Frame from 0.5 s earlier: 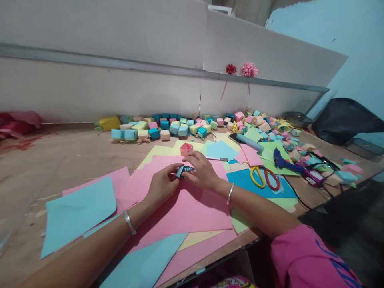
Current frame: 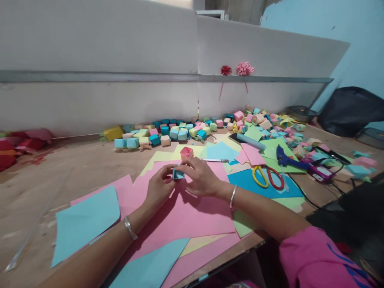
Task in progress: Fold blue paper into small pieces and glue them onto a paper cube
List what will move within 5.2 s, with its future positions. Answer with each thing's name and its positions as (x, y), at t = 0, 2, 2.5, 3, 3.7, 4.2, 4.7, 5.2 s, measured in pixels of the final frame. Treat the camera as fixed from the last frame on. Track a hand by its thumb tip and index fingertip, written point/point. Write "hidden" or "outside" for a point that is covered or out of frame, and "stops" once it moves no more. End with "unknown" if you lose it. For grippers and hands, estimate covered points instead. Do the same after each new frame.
blue hot glue gun: (289, 161) (286, 156) (283, 161) (253, 166) (201, 184) (197, 185) stops
left hand: (180, 178)/(178, 168) (181, 175)/(182, 173) (178, 176)/(181, 176) (175, 174)/(178, 174) (177, 176)/(181, 176) stops
right hand: (186, 180)/(177, 172) (296, 158)/(292, 152) (296, 167)/(289, 159) (248, 175)/(248, 168) (204, 193)/(212, 187) stops

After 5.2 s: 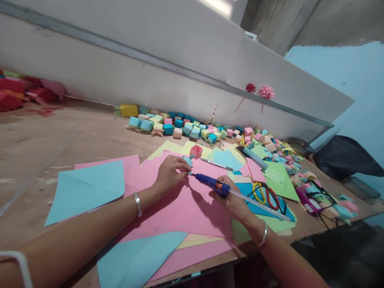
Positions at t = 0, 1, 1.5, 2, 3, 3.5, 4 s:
small folded blue paper piece: (188, 163) (189, 164) (189, 163) (188, 160) (187, 163) (202, 164) (215, 169)
blue hot glue gun: (212, 184) (212, 184) (212, 183) (252, 171) (285, 186) stops
left hand: (185, 171)/(191, 172) (186, 171)/(191, 172) (186, 170)/(191, 172) (187, 168)/(189, 169) (191, 166)/(189, 165) (190, 149)/(186, 141) (200, 156)/(201, 148)
right hand: (212, 192)/(216, 188) (211, 192)/(216, 191) (212, 192)/(217, 191) (253, 177)/(255, 179) (191, 167)/(192, 165) (210, 163)/(212, 161) (218, 160)/(218, 161)

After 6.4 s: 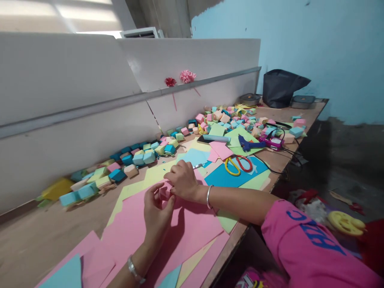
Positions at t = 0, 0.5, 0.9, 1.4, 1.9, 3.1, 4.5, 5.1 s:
small folded blue paper piece: hidden hidden hidden (187, 212) hidden (146, 202) (148, 196) (141, 199)
pink paper cube: (166, 190) (169, 192) (169, 199) (171, 202) hidden (124, 210) (139, 206) (139, 207)
left hand: (175, 195)/(163, 185) (159, 193)/(155, 186) (155, 192)/(158, 191) (138, 214)/(142, 223) (101, 221)/(102, 218) (117, 208)/(123, 200) (143, 215)/(138, 199) (146, 215)/(138, 197)
right hand: (171, 185)/(168, 181) (167, 186)/(164, 186) (178, 193)/(162, 192) (175, 202)/(166, 192) unknown

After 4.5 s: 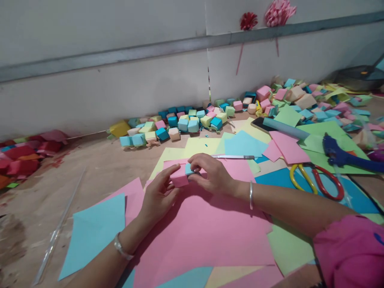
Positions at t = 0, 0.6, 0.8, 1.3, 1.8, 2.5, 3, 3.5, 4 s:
small folded blue paper piece: (189, 169) (183, 171) (181, 172) (181, 178) (179, 178) (177, 174) (174, 180) (124, 157) (74, 158)
pink paper cube: (179, 176) (180, 178) (173, 175) (173, 177) (175, 175) (175, 181) (173, 178) (126, 166) (67, 162)
left hand: (181, 186)/(179, 167) (183, 187)/(179, 165) (180, 184)/(174, 163) (181, 188)/(178, 165) (180, 185)/(176, 168) (172, 177)/(180, 169) (178, 178)/(175, 170) (124, 157)/(128, 155) (83, 160)/(68, 154)
right hand: (191, 175)/(192, 174) (192, 180)/(177, 172) (197, 181)/(180, 173) (192, 179)/(186, 172) (192, 181)/(189, 175) (186, 186)/(192, 174) (189, 184)/(195, 189) (195, 196)/(199, 201) (192, 194)/(189, 199)

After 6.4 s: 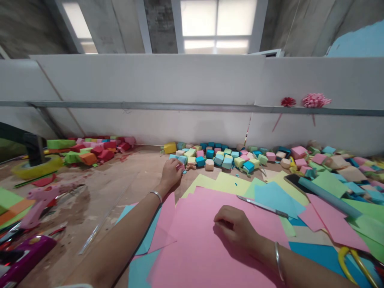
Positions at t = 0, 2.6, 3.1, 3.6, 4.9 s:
small folded blue paper piece: hidden (182, 173) (179, 172) hidden (181, 164)
left hand: (182, 168)/(183, 168) (178, 171)/(181, 159) unknown
right hand: (221, 226)/(217, 228) (222, 225)/(219, 228) (225, 214)/(223, 221) (222, 217)/(220, 219) (222, 218)/(219, 222)

